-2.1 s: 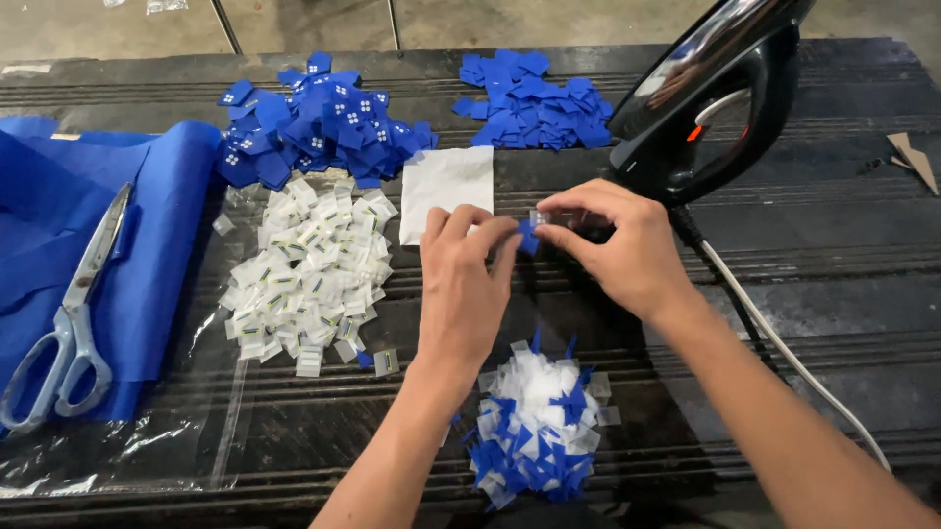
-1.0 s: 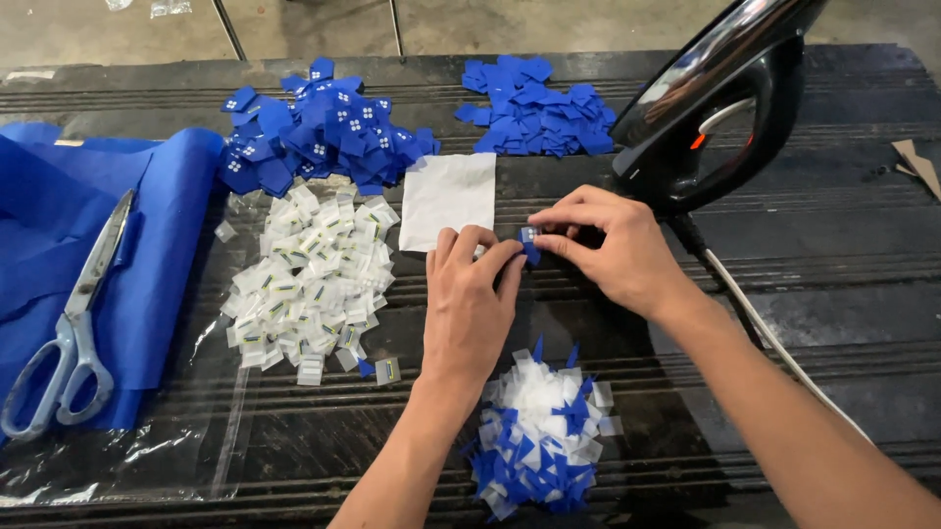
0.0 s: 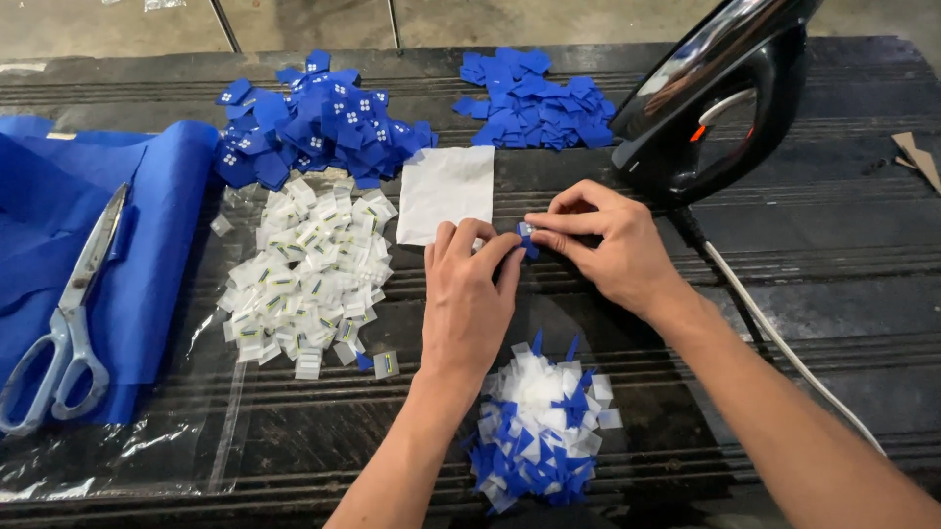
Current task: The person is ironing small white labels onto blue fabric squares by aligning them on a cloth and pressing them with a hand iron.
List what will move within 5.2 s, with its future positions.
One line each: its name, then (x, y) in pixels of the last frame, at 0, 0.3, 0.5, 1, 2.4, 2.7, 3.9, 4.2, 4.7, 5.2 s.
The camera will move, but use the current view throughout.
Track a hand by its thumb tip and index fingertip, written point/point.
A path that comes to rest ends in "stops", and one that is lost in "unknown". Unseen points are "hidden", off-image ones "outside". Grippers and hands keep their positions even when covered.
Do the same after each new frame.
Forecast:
white pressing cloth: (445, 193) (445, 193) (445, 193) (445, 193) (445, 193) (445, 193) (455, 205) (485, 172) (543, 221) (537, 236)
left hand: (518, 249)/(518, 246) (518, 250)/(519, 247) (518, 250)/(519, 247) (519, 250)/(518, 248) (518, 250)/(518, 247) (518, 251)/(517, 248) (465, 254)/(464, 191) (470, 206)/(488, 184) (485, 203)/(442, 171) (493, 228)/(461, 191)
right hand: (532, 234)/(527, 221) (532, 233)/(527, 220) (533, 231)/(528, 218) (531, 233)/(528, 216) (530, 235)/(526, 216) (531, 234)/(528, 214) (557, 200)/(547, 199) (579, 180)/(546, 159) (575, 205)/(578, 185) (566, 227)/(568, 209)

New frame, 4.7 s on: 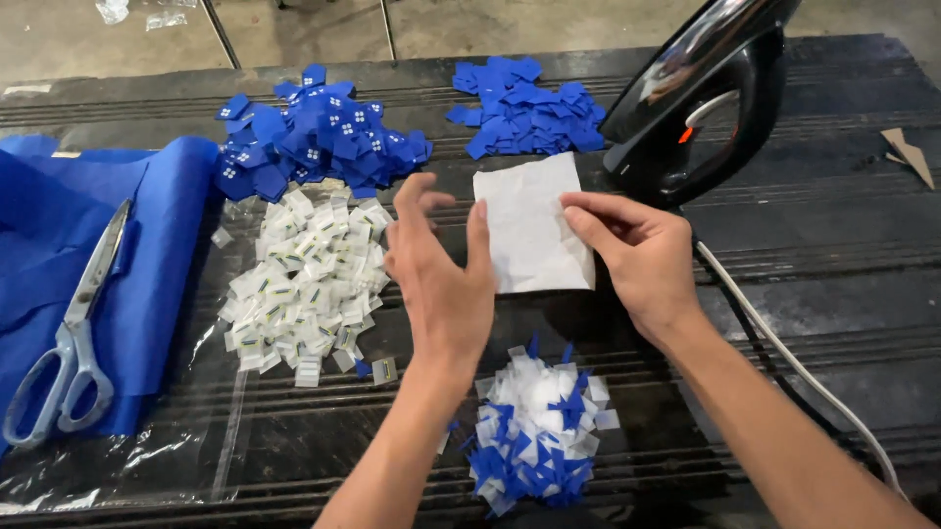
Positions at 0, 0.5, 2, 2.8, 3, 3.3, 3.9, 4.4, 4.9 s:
black clothes iron: (703, 106) (703, 106) (711, 96) (647, 196) (654, 222) (671, 244) (664, 249) (659, 244) (656, 244)
white pressing cloth: (534, 225) (529, 240) (533, 248) stops
left hand: (475, 209)/(433, 179) (485, 233)/(453, 198) (515, 256)/(507, 228) (512, 256)/(501, 234) stops
right hand: (565, 209)/(567, 189) (557, 231)/(558, 213) (722, 100)/(746, 122) (627, 136)/(669, 154) (629, 145)/(670, 182) (626, 180)/(675, 209) (614, 206)/(656, 221) (609, 202)/(653, 217) (606, 208)/(652, 220)

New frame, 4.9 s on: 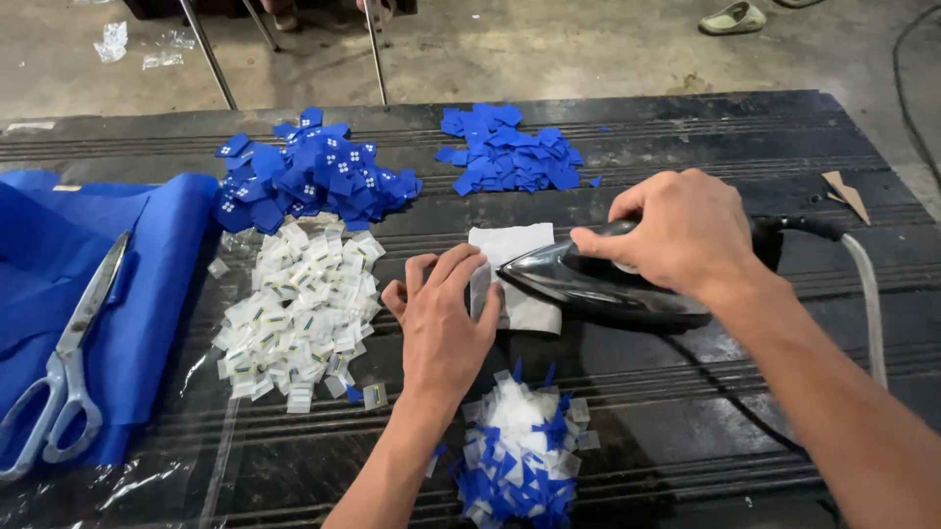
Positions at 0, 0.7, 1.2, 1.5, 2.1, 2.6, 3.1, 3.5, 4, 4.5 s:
black clothes iron: (626, 275) (648, 182) (663, 146) (668, 148) stops
left hand: (491, 286)/(483, 264) (493, 289)/(483, 264) (492, 289)/(484, 267) (494, 287)/(485, 264) (493, 287)/(484, 266) (507, 323)/(507, 248) (507, 317)/(508, 261) (510, 327)/(508, 262) (547, 327)/(508, 259) (511, 310)/(505, 256)
right hand: (580, 242)/(621, 253) (670, 102)/(679, 160) (733, 119)/(717, 151) (735, 130)/(706, 160) (738, 127)/(712, 152) (629, 224)/(640, 233) (562, 244)/(562, 229) (562, 249)/(557, 236) stops

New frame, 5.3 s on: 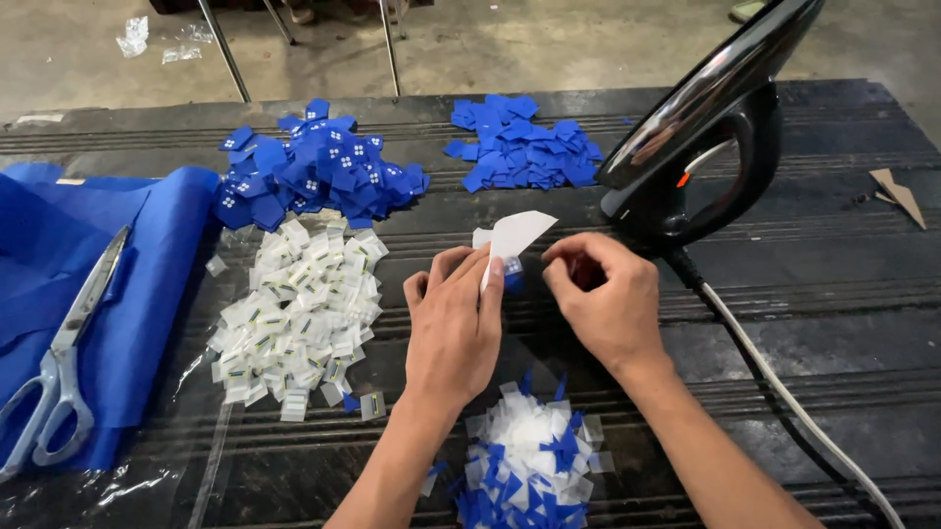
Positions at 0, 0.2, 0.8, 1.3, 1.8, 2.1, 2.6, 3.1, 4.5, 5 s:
white pressing cloth: (510, 240) (509, 236) (432, 251) stops
left hand: (502, 268)/(511, 258) (497, 264)/(512, 258) (468, 288)/(453, 251) (460, 279)/(461, 266) (497, 276)/(506, 234) (513, 275)/(513, 237) (513, 275)/(515, 247) (511, 272)/(515, 256) (505, 270)/(510, 252) (504, 266)/(510, 251)
right hand: (554, 260)/(543, 253) (519, 273)/(519, 260) (523, 277)/(524, 270) (514, 271)/(525, 244) (521, 264)/(524, 250) (523, 258)/(525, 245) (521, 255)/(529, 243) (520, 259)/(522, 251) (506, 270)/(515, 259) (517, 260)/(519, 249)

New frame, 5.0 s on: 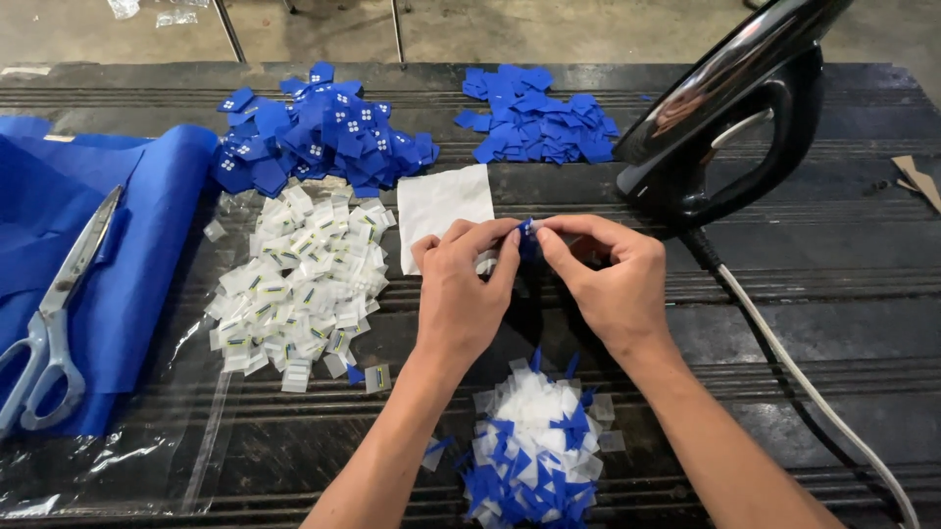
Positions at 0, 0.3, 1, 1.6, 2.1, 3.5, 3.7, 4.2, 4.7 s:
small blue fabric piece: (526, 237) (525, 236) (510, 224) (514, 226) (519, 227) (518, 226) (447, 185) hidden hidden
small translucent label film: (534, 228) (542, 225) (528, 360) (515, 370) hidden hidden hidden hidden hidden
left hand: (519, 237)/(525, 222) (517, 237)/(523, 221) (496, 227)/(499, 217) (504, 228)/(505, 211) (506, 229)/(496, 209) (512, 228)/(501, 209) (441, 184)/(441, 177) (334, 118)/(327, 115) (436, 153)/(447, 146)
right hand: (533, 231)/(535, 220) (549, 226)/(544, 213) (533, 351)/(518, 344) (526, 373)/(515, 365) (543, 218)/(534, 211) (561, 215)/(539, 229) (555, 221)/(534, 229) (547, 221)/(532, 232) (542, 226)/(529, 234)

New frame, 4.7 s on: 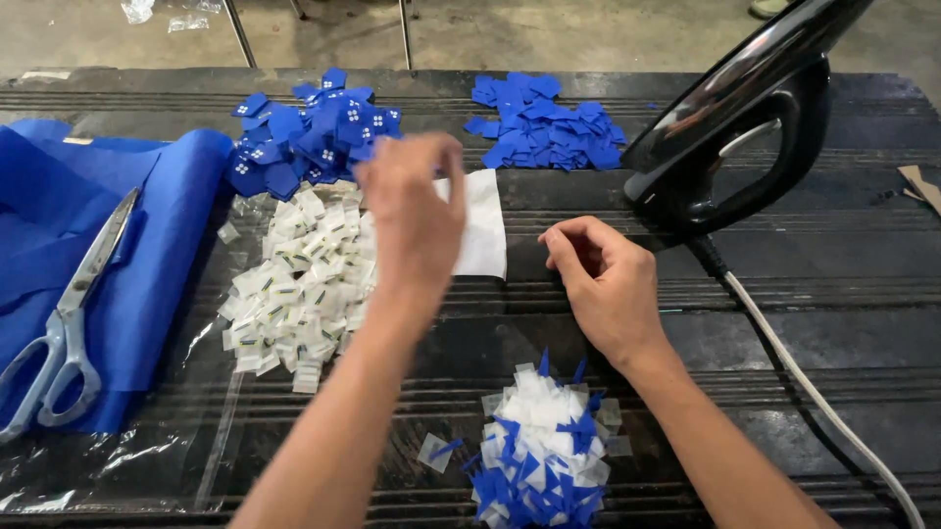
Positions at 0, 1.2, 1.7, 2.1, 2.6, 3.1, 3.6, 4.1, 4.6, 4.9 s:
small blue fabric piece: hidden (500, 154) (537, 201) (547, 250) (544, 263) stops
left hand: (450, 158)/(462, 152) (500, 227)/(500, 228) (491, 225)/(501, 224) (489, 230)/(505, 218) (497, 234)/(510, 215) (478, 236)/(494, 221) (402, 293)/(380, 253) (393, 281)/(383, 241) (382, 289)/(345, 240) (385, 295)/(349, 253)
right hand: (554, 231)/(541, 239) (491, 164)/(503, 151) (539, 207)/(547, 203) (557, 257)/(552, 233) (556, 261)/(551, 237) stops

